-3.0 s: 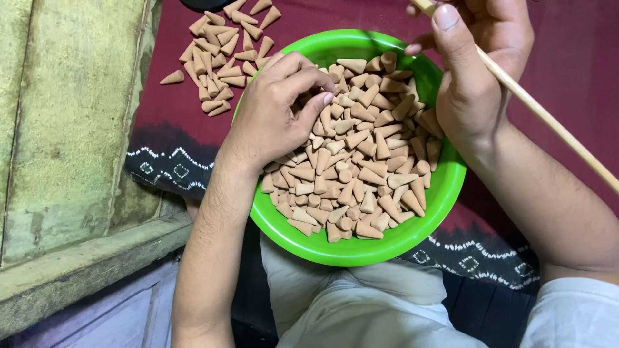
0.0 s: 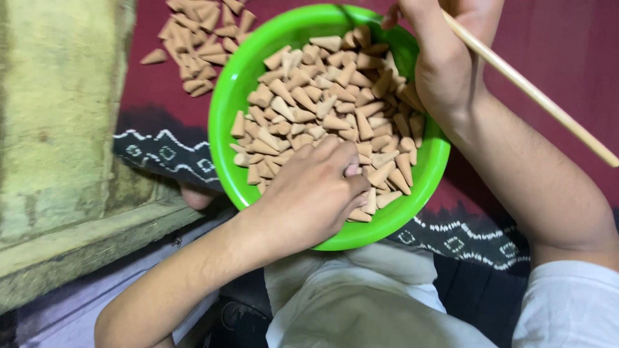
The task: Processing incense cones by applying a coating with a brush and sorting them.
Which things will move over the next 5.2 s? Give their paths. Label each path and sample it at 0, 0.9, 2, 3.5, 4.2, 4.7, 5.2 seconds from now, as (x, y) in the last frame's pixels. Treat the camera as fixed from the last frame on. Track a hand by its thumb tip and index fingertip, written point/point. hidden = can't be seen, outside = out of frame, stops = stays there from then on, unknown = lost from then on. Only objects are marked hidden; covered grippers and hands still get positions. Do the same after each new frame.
thin long wooden paintbrush: (493, 60) (473, 55) (477, 57) (424, 36) (430, 35) (427, 49) (425, 58)
tan incense cone: hidden hidden hidden (256, 36) (260, 55) (259, 58) (259, 61)
left hand: (362, 200)/(356, 187) (359, 210)/(367, 200) (338, 150)/(334, 150) (259, 50)/(256, 15) (255, 47)/(261, 29) (253, 48)/(267, 33) (252, 49)/(264, 28)
right hand: outside/(411, 7) outside outside (376, 35)/(368, 36) (379, 45)/(368, 51) (373, 54)/(361, 59) (373, 62)/(360, 65)

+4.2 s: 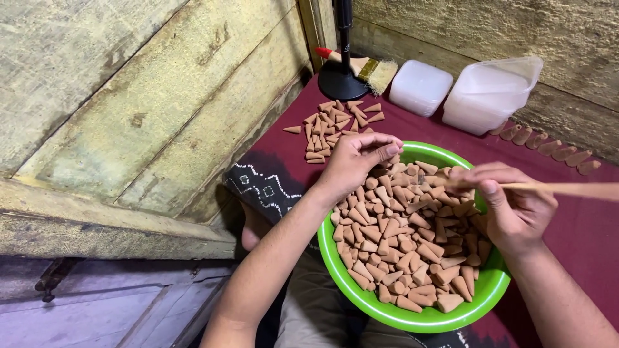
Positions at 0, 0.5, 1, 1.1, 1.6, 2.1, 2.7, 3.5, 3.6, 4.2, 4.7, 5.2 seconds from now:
thin long wooden paintbrush: (522, 187) (518, 194) (516, 198) (516, 192) (517, 189) (517, 190) (515, 191) (514, 190) (516, 192) (511, 191) (510, 191) (518, 190)
left hand: (396, 151)/(401, 143) (391, 151)/(403, 147) (391, 151)/(403, 144) (392, 153)/(403, 144) (400, 158)/(397, 152) (401, 159)/(398, 153) (401, 157)/(401, 151) (400, 159)/(402, 152) (400, 159)/(403, 152) (395, 153)/(403, 147) (399, 157)/(402, 149) (401, 159)/(397, 155)
right hand: (484, 180)/(473, 181) (477, 184)/(467, 183) (477, 188)/(466, 187) (480, 187)/(469, 185) (495, 185)/(481, 186) (489, 189)/(476, 187) (492, 183)/(479, 180) (492, 187)/(478, 187) (494, 185)/(480, 184) (482, 185)/(470, 184) (487, 185)/(474, 182) (499, 186)/(486, 185)

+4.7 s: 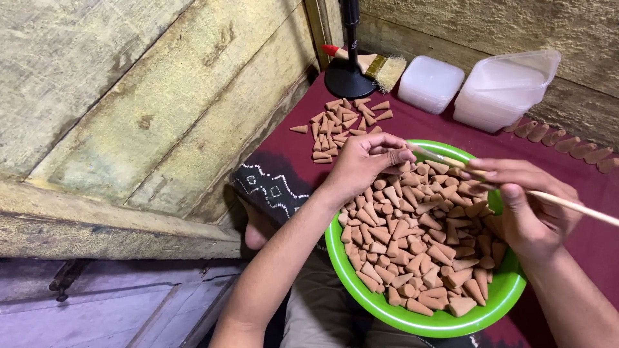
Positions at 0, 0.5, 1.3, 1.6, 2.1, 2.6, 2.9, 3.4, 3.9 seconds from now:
right hand: (502, 185)/(488, 182) (515, 186)/(502, 185) (519, 185)/(503, 186) (514, 183)/(499, 181) (507, 185)/(494, 187) (498, 185)/(486, 186) (499, 186)/(485, 188) (496, 188)/(486, 187) (510, 187)/(495, 186)

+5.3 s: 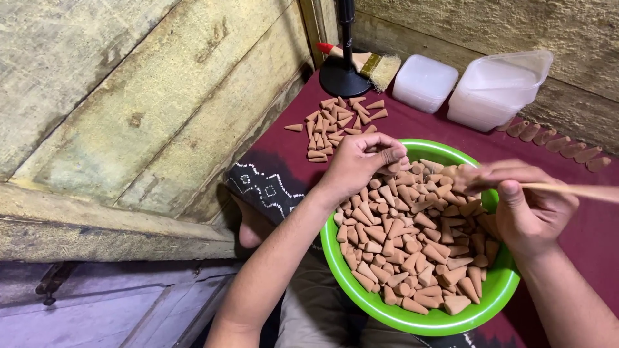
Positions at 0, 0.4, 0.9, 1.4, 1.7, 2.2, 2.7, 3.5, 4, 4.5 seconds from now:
thin long wooden paintbrush: (532, 187) (528, 184) (518, 190) (517, 186) (518, 186) (522, 187) (522, 186) (531, 187) (522, 190) (527, 190)
right hand: (500, 183)/(486, 182) (500, 182)/(488, 183) (493, 185)/(479, 184) (495, 180)/(481, 181) (493, 178)/(480, 179) (504, 183)/(490, 182) (505, 180)/(489, 178) (514, 183)/(497, 186) (502, 186)/(488, 185) (506, 186)/(491, 183)

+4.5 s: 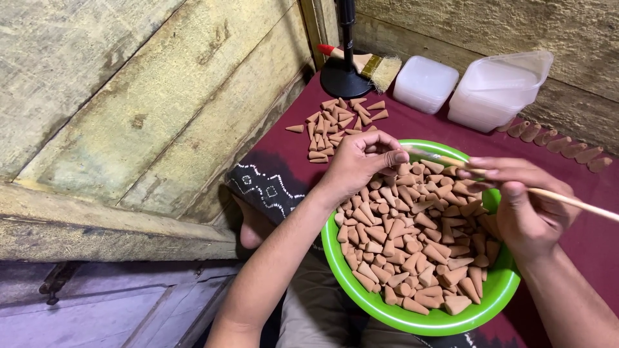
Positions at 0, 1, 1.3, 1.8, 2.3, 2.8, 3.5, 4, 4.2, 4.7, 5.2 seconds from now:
thin long wooden paintbrush: (527, 189) (522, 187) (522, 187) (528, 189) (529, 188) (530, 184) (522, 185) (527, 186) (518, 185) stops
left hand: (405, 158)/(402, 152) (407, 156)/(402, 155) (407, 156)/(402, 155) (405, 159)/(405, 153) (406, 161)/(406, 154) (404, 158)/(406, 152) (404, 153)/(407, 147) (402, 151)/(410, 149) (399, 148)/(407, 147) (394, 150)/(407, 143) (395, 156)/(406, 144)
right hand: (506, 185)/(491, 182) (507, 182)/(487, 181) (511, 182)/(490, 180) (515, 185)/(497, 181) (521, 185)/(502, 185) (514, 178)/(497, 179) (509, 178)/(490, 177) (514, 181)/(498, 177) (498, 178)/(485, 178) stops

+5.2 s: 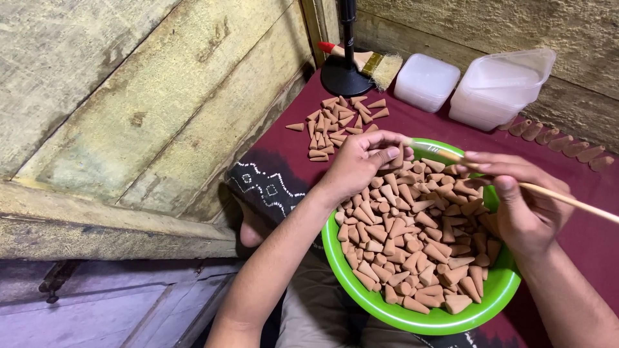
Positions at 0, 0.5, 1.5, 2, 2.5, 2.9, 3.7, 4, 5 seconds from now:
thin long wooden paintbrush: (520, 185) (526, 191) (528, 192) (528, 190) (535, 188) (545, 200) (550, 192) (541, 195) (539, 197)
left hand: (397, 155)/(408, 143) (406, 160)/(413, 144) (400, 155)/(408, 142) (395, 149)/(408, 140) (398, 152)/(411, 141) (405, 152)/(410, 139) (414, 164)/(409, 156) (412, 163)/(412, 153) (391, 138)/(394, 125)
right hand: (498, 179)/(485, 176) (503, 182)/(488, 181) (499, 183)/(486, 181) (495, 183)/(481, 181) (496, 181)/(483, 180) (500, 184)/(487, 181) (514, 181)/(496, 177) (515, 186)/(496, 183) (499, 187)/(484, 184)

